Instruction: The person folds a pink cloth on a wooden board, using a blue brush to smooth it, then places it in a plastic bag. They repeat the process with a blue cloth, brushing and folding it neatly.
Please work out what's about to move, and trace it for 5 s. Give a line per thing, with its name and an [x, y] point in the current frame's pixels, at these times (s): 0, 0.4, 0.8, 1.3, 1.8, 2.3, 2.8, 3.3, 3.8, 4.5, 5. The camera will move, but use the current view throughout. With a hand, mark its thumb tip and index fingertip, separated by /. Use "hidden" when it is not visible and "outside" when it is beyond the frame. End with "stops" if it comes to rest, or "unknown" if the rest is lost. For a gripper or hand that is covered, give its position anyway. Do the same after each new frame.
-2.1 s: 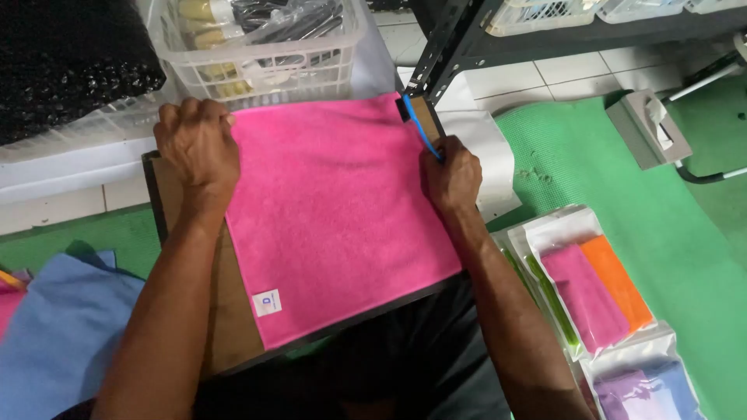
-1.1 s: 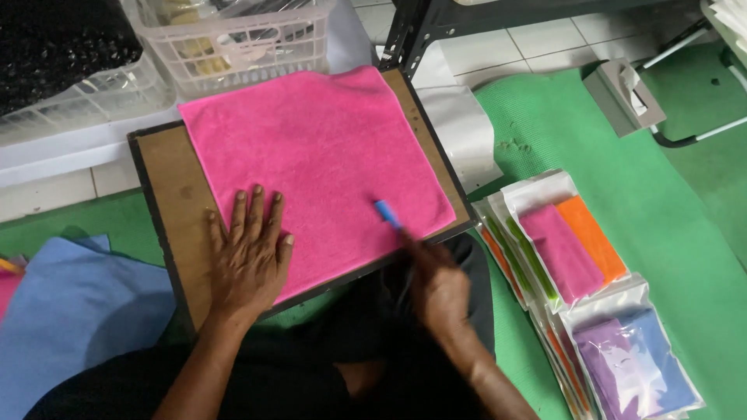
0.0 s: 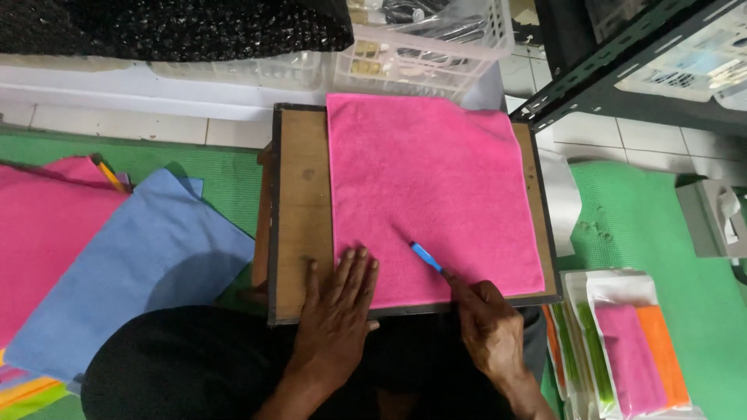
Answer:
blue brush: [438, 267] [481, 281] [596, 314] [348, 232] [309, 72] [335, 115] [378, 321] [580, 249] [560, 229] [540, 231] [510, 357]
left hand: [378, 323]/[377, 261] [372, 326]/[379, 263] [370, 322]/[378, 267] [360, 330]/[356, 291] [359, 317]/[354, 290] [349, 327]/[354, 292] [326, 255]/[355, 230] [359, 318]/[362, 292] [360, 257]/[331, 239] [351, 210]/[347, 221] [365, 248]/[377, 222]
right hand: [466, 302]/[449, 272] [479, 318]/[473, 285] [595, 338]/[591, 310] [404, 241]/[377, 230] [385, 102]/[354, 86] [394, 146]/[363, 118] [408, 324]/[382, 307] [558, 254]/[564, 246] [556, 239]/[552, 242] [546, 247]/[549, 252] [490, 224]/[481, 185]

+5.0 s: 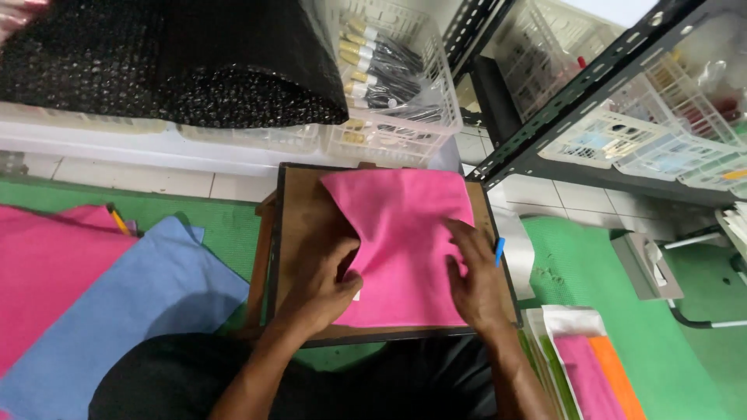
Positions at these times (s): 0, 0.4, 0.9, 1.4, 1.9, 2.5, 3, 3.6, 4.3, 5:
pink cloth: [406, 247] [366, 296] [411, 230] [453, 284] [379, 254] [387, 252] [387, 252] [397, 270] [379, 242] [383, 241]
blue brush: [498, 252] [498, 252] [498, 252] [498, 252] [498, 252] [495, 290] [521, 292] [494, 297] stops
left hand: [354, 273]/[363, 254] [354, 254]/[342, 223] [362, 247]/[333, 264] [279, 264]/[280, 259] [322, 151]/[319, 135] [331, 338]/[321, 295] [319, 334]/[327, 325] [297, 360]/[316, 356] [312, 190]/[313, 189] [309, 192]/[312, 188]
right hand: [452, 254]/[443, 222] [373, 247]/[353, 215] [496, 208]/[507, 208] [615, 235]/[628, 228] [472, 193]/[473, 191] [496, 296]/[483, 277] [485, 323]/[478, 303] [506, 350]/[500, 342] [460, 204]/[456, 200] [456, 203]/[456, 200]

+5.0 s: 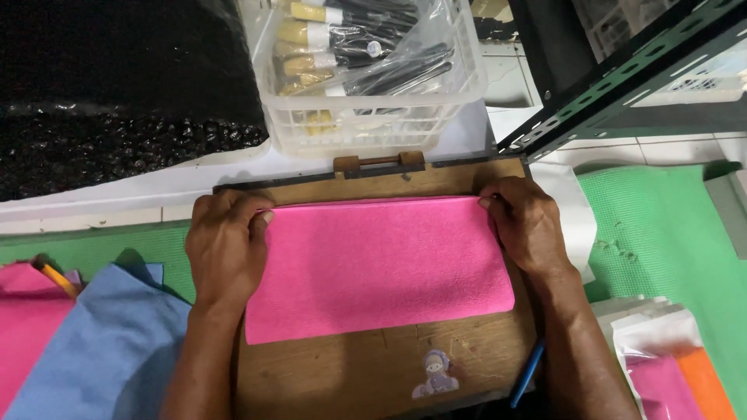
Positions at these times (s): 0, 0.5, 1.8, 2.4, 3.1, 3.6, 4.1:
pink cloth: [379, 266] [379, 262] [370, 254] stops
blue brush: [531, 366] [531, 366] [527, 389] [409, 363] [561, 316] [495, 297] [365, 243]
left hand: [267, 215]/[270, 210] [262, 211]/[270, 208] [340, 271]/[341, 225] [330, 277]/[323, 231] [326, 279]/[322, 232] [325, 278]/[315, 229] [325, 274]/[309, 227]
right hand: [481, 199]/[480, 195] [492, 195]/[485, 201] [533, 316]/[556, 308] [417, 394]/[417, 357] [555, 349]/[560, 318] [509, 326]/[511, 292] [381, 283]/[364, 257]

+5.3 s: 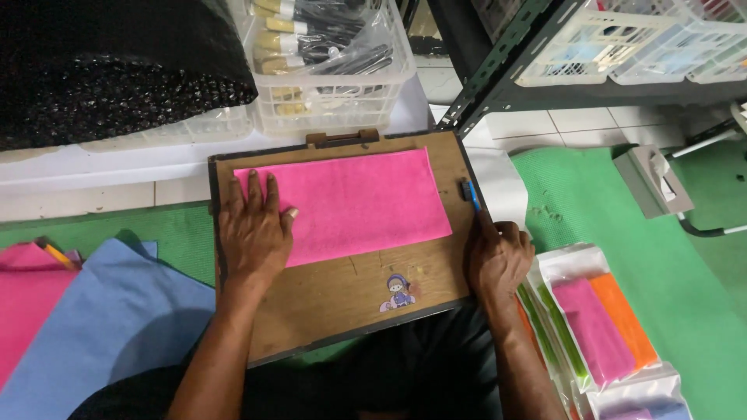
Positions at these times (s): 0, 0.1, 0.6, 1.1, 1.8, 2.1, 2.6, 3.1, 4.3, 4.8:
pink cloth: [344, 208] [344, 208] [337, 211] [321, 209] [321, 212] [315, 214] [313, 213] [314, 212] [317, 214] [307, 213]
blue brush: [477, 207] [478, 208] [483, 225] stops
left hand: [295, 212]/[271, 178] [297, 212]/[271, 178] [363, 240]/[357, 200] [374, 199]/[358, 177] [371, 181]/[357, 161] [365, 180]/[354, 157] [359, 181]/[351, 154] [363, 184]/[383, 168] [358, 226]/[366, 207] [347, 200]/[353, 180]
right hand: [485, 233]/[477, 213] [483, 232]/[479, 214] [416, 225]/[439, 225] [392, 228]/[389, 223] [401, 241]/[405, 193] [389, 245]/[391, 204] [390, 240]/[382, 205] [377, 247]/[380, 210] [362, 237]/[405, 220] [359, 235]/[377, 222]

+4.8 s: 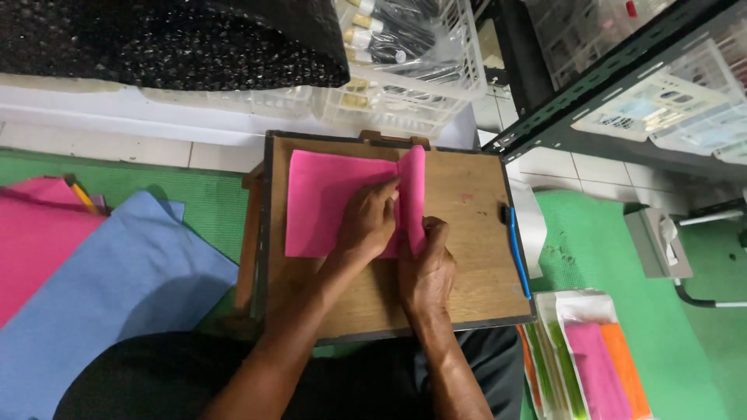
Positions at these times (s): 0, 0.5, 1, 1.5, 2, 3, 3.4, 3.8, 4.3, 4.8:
pink cloth: [356, 203] [350, 200] [345, 201] [346, 201] [347, 200] [339, 199] stops
left hand: [397, 198]/[405, 181] [397, 189]/[386, 161] [390, 176]/[386, 154] [386, 187]/[375, 144] [384, 186]/[380, 147] [395, 180]/[362, 175] [362, 176]/[354, 169] [360, 176]/[353, 167] [362, 171]/[358, 167] [358, 167]/[346, 141]
right hand: [404, 234]/[424, 226] [396, 239]/[412, 208] [401, 259]/[395, 208] [357, 260]/[385, 201] [340, 273]/[378, 207] [351, 235]/[395, 205] [349, 241]/[367, 196] [371, 243]/[352, 199] [360, 244]/[357, 206] [316, 266]/[340, 212]

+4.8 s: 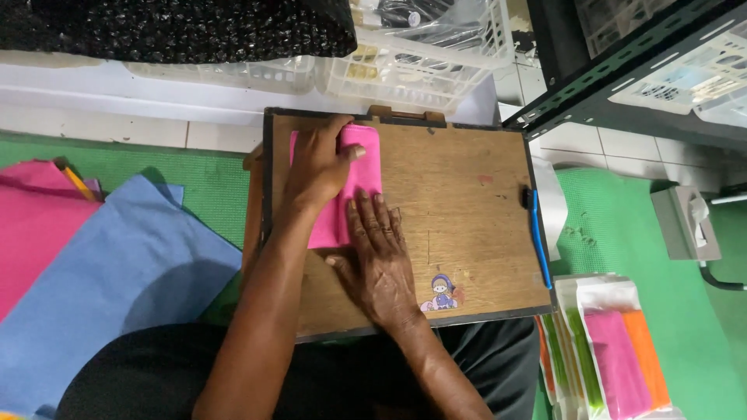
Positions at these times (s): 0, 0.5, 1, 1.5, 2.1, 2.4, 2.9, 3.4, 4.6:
pink cloth: [344, 189] [347, 189] [335, 187] [341, 184] [349, 181] [354, 185] [355, 191] [344, 208] [404, 243]
left hand: [367, 152]/[353, 123] [356, 151]/[346, 117] [314, 149]/[296, 134] [319, 138]/[320, 120] [307, 143]/[318, 127] [303, 169]/[342, 120] [335, 170]/[339, 152] [328, 167]/[315, 164] [384, 211]/[387, 201]
right hand: [322, 261]/[347, 203] [322, 241]/[347, 192] [328, 238]/[339, 195] [298, 262]/[329, 201] [340, 236]/[339, 211] [369, 231]/[373, 223] [379, 226]/[377, 226] [387, 233]/[390, 227] [462, 236]/[452, 227]

